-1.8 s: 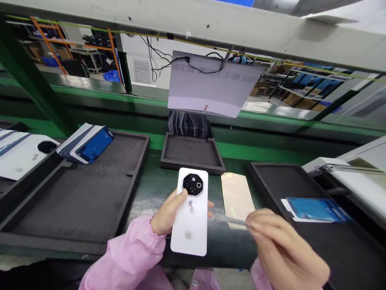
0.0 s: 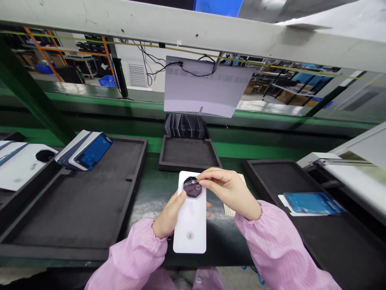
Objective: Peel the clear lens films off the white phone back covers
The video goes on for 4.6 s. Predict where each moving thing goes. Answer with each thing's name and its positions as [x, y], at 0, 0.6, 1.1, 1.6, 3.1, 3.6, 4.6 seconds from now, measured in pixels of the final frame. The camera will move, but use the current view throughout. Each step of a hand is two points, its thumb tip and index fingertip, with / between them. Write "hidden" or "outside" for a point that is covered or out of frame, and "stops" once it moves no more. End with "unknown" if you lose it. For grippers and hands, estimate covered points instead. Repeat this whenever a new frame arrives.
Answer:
white phone back cover: [191, 212] [191, 210] [193, 213] [205, 231] [201, 124] hidden hidden
stack of white phone back covers: hidden hidden [230, 226] [230, 226] [230, 226] [221, 235] hidden
left hand: [186, 189]/[198, 188] [195, 193]/[197, 187] [198, 195]/[200, 191] [213, 225]/[218, 216] [180, 207]/[180, 198] [192, 226]/[189, 201] [191, 209]/[205, 204]
right hand: [201, 181]/[196, 182] [194, 185]/[194, 168] [201, 180]/[197, 177] [225, 219]/[222, 214] [197, 139]/[198, 137] [194, 203]/[194, 185] [194, 176]/[192, 167]

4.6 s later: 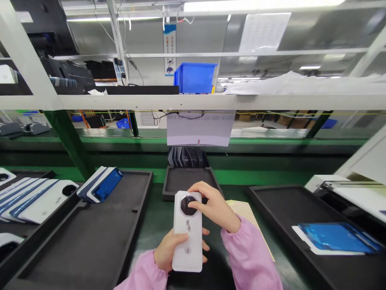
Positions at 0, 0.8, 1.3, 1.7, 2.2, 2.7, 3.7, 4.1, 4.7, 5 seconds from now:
stack of white phone back covers: [188, 231] [187, 208] [182, 213] [179, 218] [195, 269] [176, 270] [110, 186] hidden hidden hidden
stack of white phone back covers: hidden hidden hidden hidden hidden hidden hidden [109, 186] [126, 174] [193, 210]
left hand: [190, 236]/[204, 233] [191, 237]/[206, 237] [189, 235]/[203, 237] [198, 257]/[209, 243] [197, 278]/[213, 279] [159, 256]/[161, 236] [118, 189]/[111, 182] [115, 190]/[110, 186] [131, 174]/[134, 177] [177, 199]/[204, 210]
right hand: [192, 204]/[189, 195] [200, 209]/[197, 217] [199, 229]/[200, 240] [199, 218]/[192, 198] [198, 227]/[189, 216] [188, 231]/[180, 207] [198, 223]/[190, 205] [198, 224]/[190, 205] [198, 212]/[192, 190] [202, 202]/[207, 171]

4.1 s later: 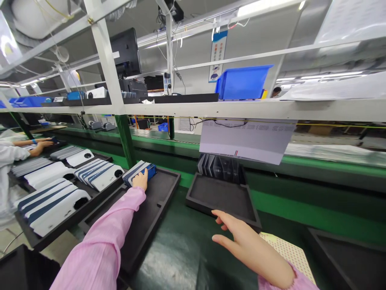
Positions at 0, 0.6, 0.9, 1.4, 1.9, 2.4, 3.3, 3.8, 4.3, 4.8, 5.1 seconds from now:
stack of white phone back covers: [145, 173] [158, 167] [212, 217] [231, 243] [221, 222] [216, 236] [209, 231] [209, 230] [210, 230] [211, 232] [213, 235]
left hand: [148, 178]/[146, 173] [162, 167]/[164, 171] [197, 200]/[226, 222] [224, 257]/[255, 269] unknown
right hand: [217, 234]/[212, 212] [218, 221]/[215, 197] [224, 212]/[237, 181] [244, 218]/[246, 207] [232, 206]/[236, 204] [235, 216]/[235, 213] [229, 233]/[217, 237] [227, 234]/[217, 241] [226, 230]/[219, 238] [226, 229]/[220, 234] [229, 231]/[221, 233]

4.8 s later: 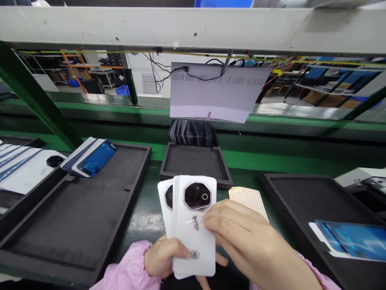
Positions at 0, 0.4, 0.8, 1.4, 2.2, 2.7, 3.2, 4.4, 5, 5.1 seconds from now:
left hand: [188, 255]/[216, 242] [189, 254]/[218, 244] [190, 253]/[221, 245] [194, 252]/[222, 245] [190, 243]/[209, 232] [194, 238]/[209, 226] [202, 242]/[215, 231] [195, 237]/[212, 229] [194, 236]/[212, 232] [194, 237]/[212, 234]
right hand: [212, 227]/[205, 233] [215, 225]/[205, 230] [214, 223]/[205, 228] [213, 207]/[203, 199] unknown

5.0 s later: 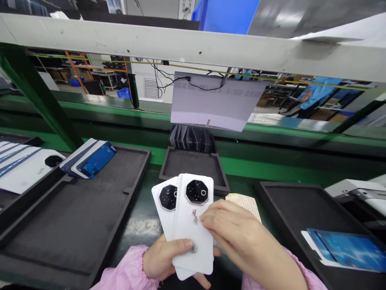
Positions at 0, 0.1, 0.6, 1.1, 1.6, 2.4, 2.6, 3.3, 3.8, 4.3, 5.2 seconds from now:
stack of white phone back covers: [189, 225] [189, 225] [190, 226] [190, 226] [193, 228] [185, 224] [188, 226] [196, 230] [191, 226] stops
left hand: [194, 240]/[211, 236] [194, 241]/[211, 238] [194, 241]/[213, 240] [196, 240]/[212, 235] [198, 246]/[212, 233] [190, 238]/[208, 230] [196, 243]/[212, 233] [205, 251]/[214, 238] [201, 246]/[214, 236] [197, 243]/[212, 241] [199, 241]/[213, 237]
right hand: [211, 224]/[202, 234] [210, 224]/[202, 234] [209, 224]/[202, 231] [212, 212]/[202, 217] [204, 194]/[204, 178] unknown

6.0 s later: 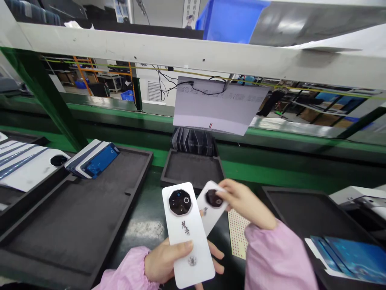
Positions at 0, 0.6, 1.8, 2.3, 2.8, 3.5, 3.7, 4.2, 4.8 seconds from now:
stack of white phone back covers: [188, 234] [197, 243] [193, 240] [192, 241] [193, 242] [195, 241] [197, 248] [190, 241] [191, 261]
left hand: [196, 241]/[217, 246] [208, 251]/[223, 274] unknown
right hand: [218, 192]/[219, 193] [205, 205]/[204, 204] [204, 246]/[197, 252] [205, 248]/[196, 259] [208, 243]/[196, 250] [202, 213]/[195, 199] [200, 209]/[196, 201] [193, 214]/[194, 206] [199, 243]/[202, 230]

